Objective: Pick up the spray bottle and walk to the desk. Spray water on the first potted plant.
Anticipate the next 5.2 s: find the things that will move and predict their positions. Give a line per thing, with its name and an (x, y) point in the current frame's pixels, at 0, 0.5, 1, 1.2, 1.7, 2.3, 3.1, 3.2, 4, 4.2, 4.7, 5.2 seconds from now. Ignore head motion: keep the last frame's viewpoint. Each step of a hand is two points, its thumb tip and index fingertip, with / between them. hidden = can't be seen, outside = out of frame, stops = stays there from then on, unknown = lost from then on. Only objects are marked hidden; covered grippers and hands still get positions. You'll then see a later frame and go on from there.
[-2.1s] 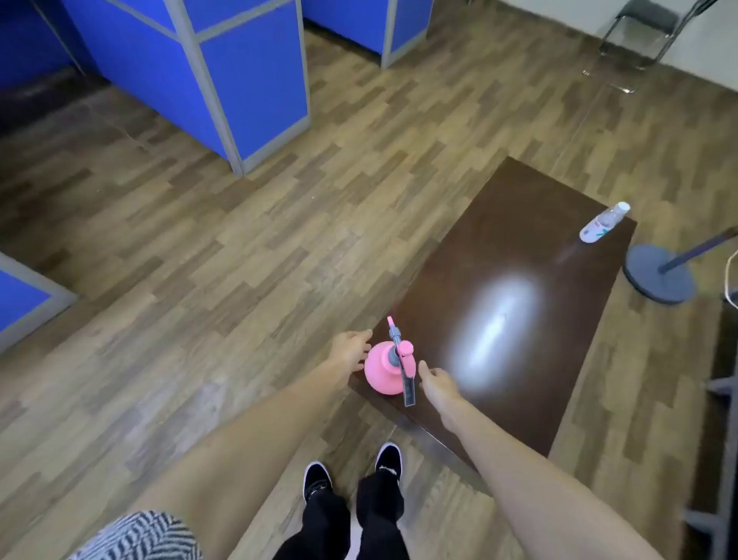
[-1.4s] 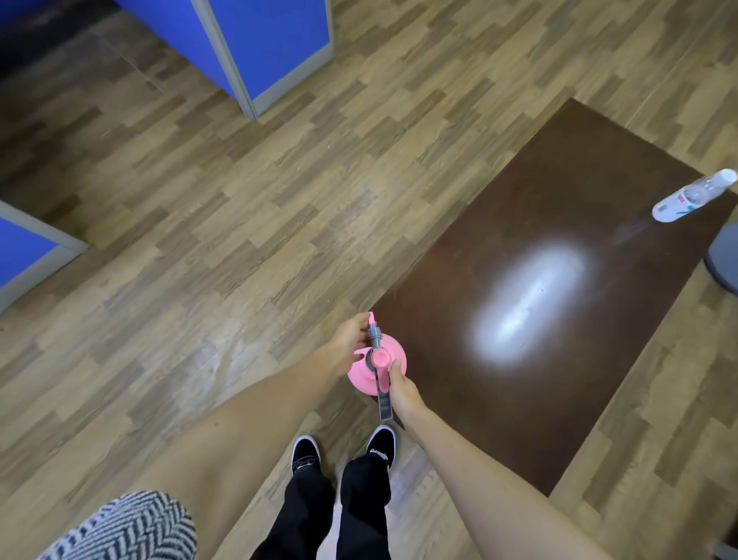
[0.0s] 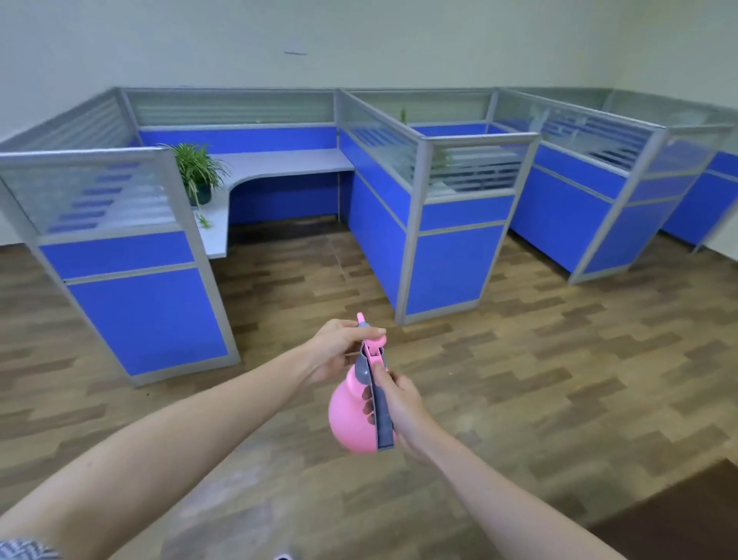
pink spray bottle: (360, 404) (285, 285) (288, 193) (284, 173) (254, 160) (232, 154) (229, 154) (229, 154) (229, 151) stops
left hand: (383, 338)/(382, 341) (304, 237)/(303, 240) (286, 159)/(286, 164) (280, 143)/(281, 146) (251, 137)/(251, 138) (223, 135)/(222, 140) (214, 136)/(212, 145) (213, 137)/(213, 144) (213, 138)/(214, 139) stops
right hand: (372, 363)/(368, 386) (295, 250)/(288, 278) (288, 167)/(284, 188) (283, 150)/(277, 168) (250, 141)/(248, 157) (222, 134)/(227, 147) (216, 139)/(221, 151) (215, 139)/(222, 151) (215, 137)/(223, 146) stops

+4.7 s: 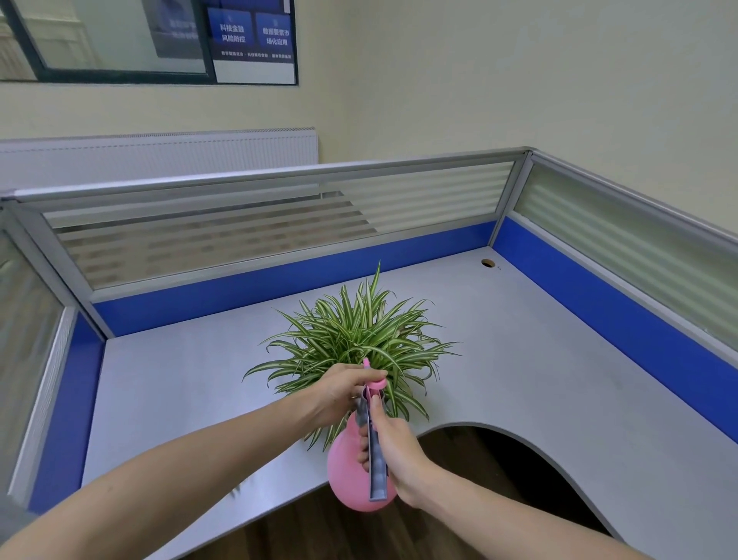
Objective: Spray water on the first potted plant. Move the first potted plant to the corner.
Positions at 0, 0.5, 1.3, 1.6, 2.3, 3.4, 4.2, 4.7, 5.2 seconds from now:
pink spray bottle: (362, 454) (365, 456) (372, 456) (394, 460) (558, 451) (599, 423) stops
left hand: (387, 379)/(385, 385) (390, 378)/(386, 384) (396, 383)/(393, 387) (431, 393)/(427, 392) (606, 398)/(590, 406) (647, 381)/(631, 388) (558, 362)/(553, 359) (408, 371)/(415, 389) (366, 344)/(377, 375)
right hand: (374, 391)/(357, 433) (375, 392)/(362, 435) (387, 395)/(371, 441) (433, 403)/(401, 441) (607, 435)/(568, 436) (648, 411)/(605, 416) (615, 386)/(612, 395) (404, 360)/(397, 385) (377, 334)/(381, 374)

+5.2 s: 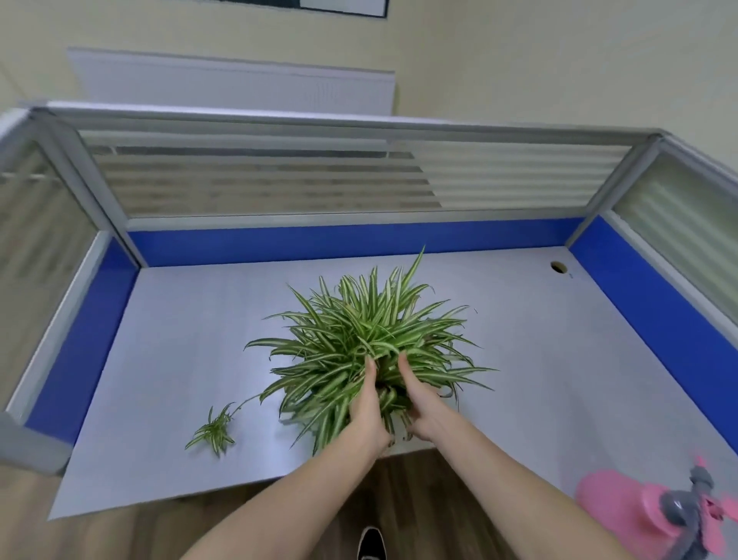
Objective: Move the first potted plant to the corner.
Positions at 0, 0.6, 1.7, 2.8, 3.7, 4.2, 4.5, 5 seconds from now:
potted spider plant: (369, 352) (364, 344) (255, 294) (165, 247) (148, 226) (141, 222) (129, 217) (159, 251)
left hand: (378, 351)/(387, 384) (375, 331)/(372, 366) (244, 285)/(270, 310) (151, 248)/(164, 282) (139, 235)/(151, 264) (131, 229)/(149, 266) (102, 215)/(134, 259) (275, 302)/(278, 318)
right hand: (395, 343)/(393, 381) (395, 327)/(398, 361) (275, 266)/(270, 300) (183, 235)/(160, 263) (161, 210)/(161, 250) (166, 221)/(152, 254) (159, 220)/(171, 264) (367, 316)/(348, 336)

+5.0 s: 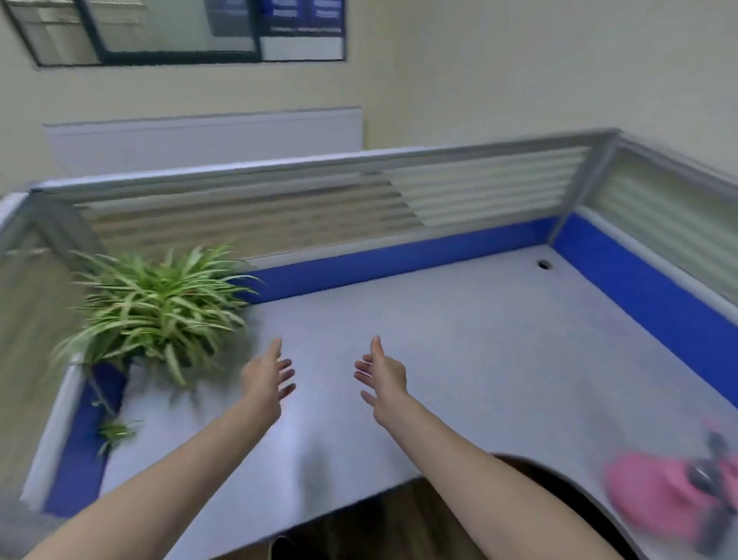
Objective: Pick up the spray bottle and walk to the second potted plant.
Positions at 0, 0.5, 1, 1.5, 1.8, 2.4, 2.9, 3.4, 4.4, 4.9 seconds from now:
pink spray bottle: (671, 493) (671, 493) (671, 493) (671, 487) (709, 550) outside hidden hidden hidden hidden
left hand: (282, 340)/(286, 354) (612, 427)/(619, 437) outside/(694, 433) outside outside unknown
right hand: (372, 338)/(357, 360) outside outside outside/(713, 474) outside unknown

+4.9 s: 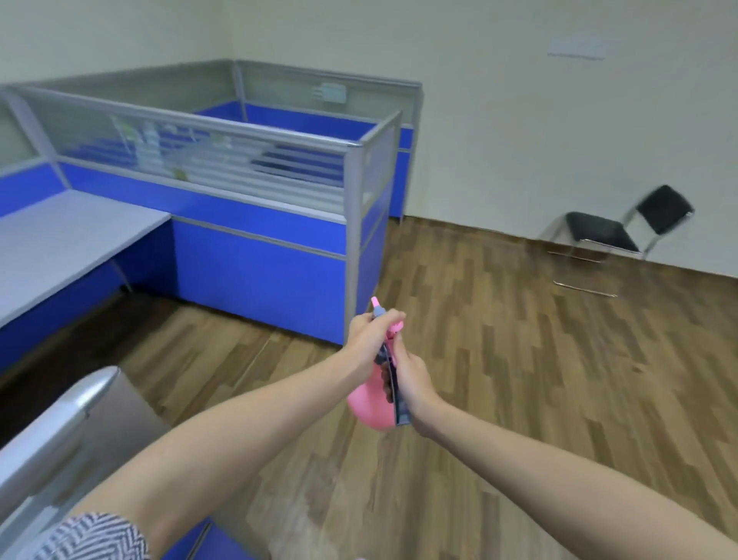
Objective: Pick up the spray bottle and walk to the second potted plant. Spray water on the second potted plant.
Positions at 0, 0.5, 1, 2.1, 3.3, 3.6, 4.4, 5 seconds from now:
pink spray bottle: (375, 390) (290, 263) (145, 254) outside outside stops
left hand: (406, 317)/(396, 328) (288, 214)/(281, 226) (108, 217)/(110, 222) outside outside outside outside outside
right hand: (391, 330)/(370, 357) (283, 222)/(276, 253) (115, 229)/(126, 254) outside outside stops

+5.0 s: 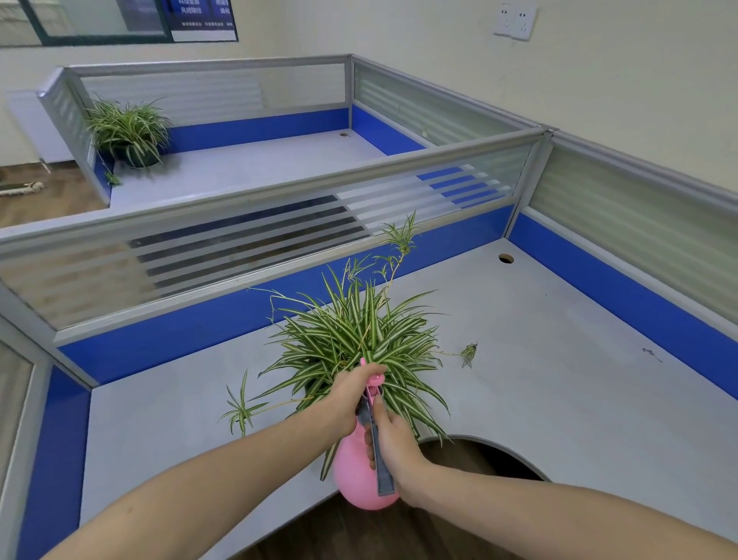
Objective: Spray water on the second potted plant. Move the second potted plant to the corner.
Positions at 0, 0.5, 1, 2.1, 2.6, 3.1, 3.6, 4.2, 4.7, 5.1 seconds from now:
pink spray bottle: (364, 456) (374, 458) (367, 461) (546, 490) (606, 466) (614, 457) stops
left hand: (388, 372)/(381, 384) (399, 372)/(385, 383) (393, 375)/(382, 384) (622, 462)/(608, 456) (677, 442)/(664, 435) (685, 434)/(671, 430) (684, 422)/(665, 421) (568, 404)/(554, 401) (362, 392)/(367, 402) (347, 370)/(345, 394)
right hand: (377, 396)/(362, 429) (385, 401)/(368, 432) (379, 403)/(365, 435) (556, 464)/(555, 462) (624, 448)/(624, 443) (634, 439)/(632, 436) (630, 435)/(629, 435) (525, 458)/(563, 467) (365, 431)/(357, 445) (348, 368)/(361, 400)

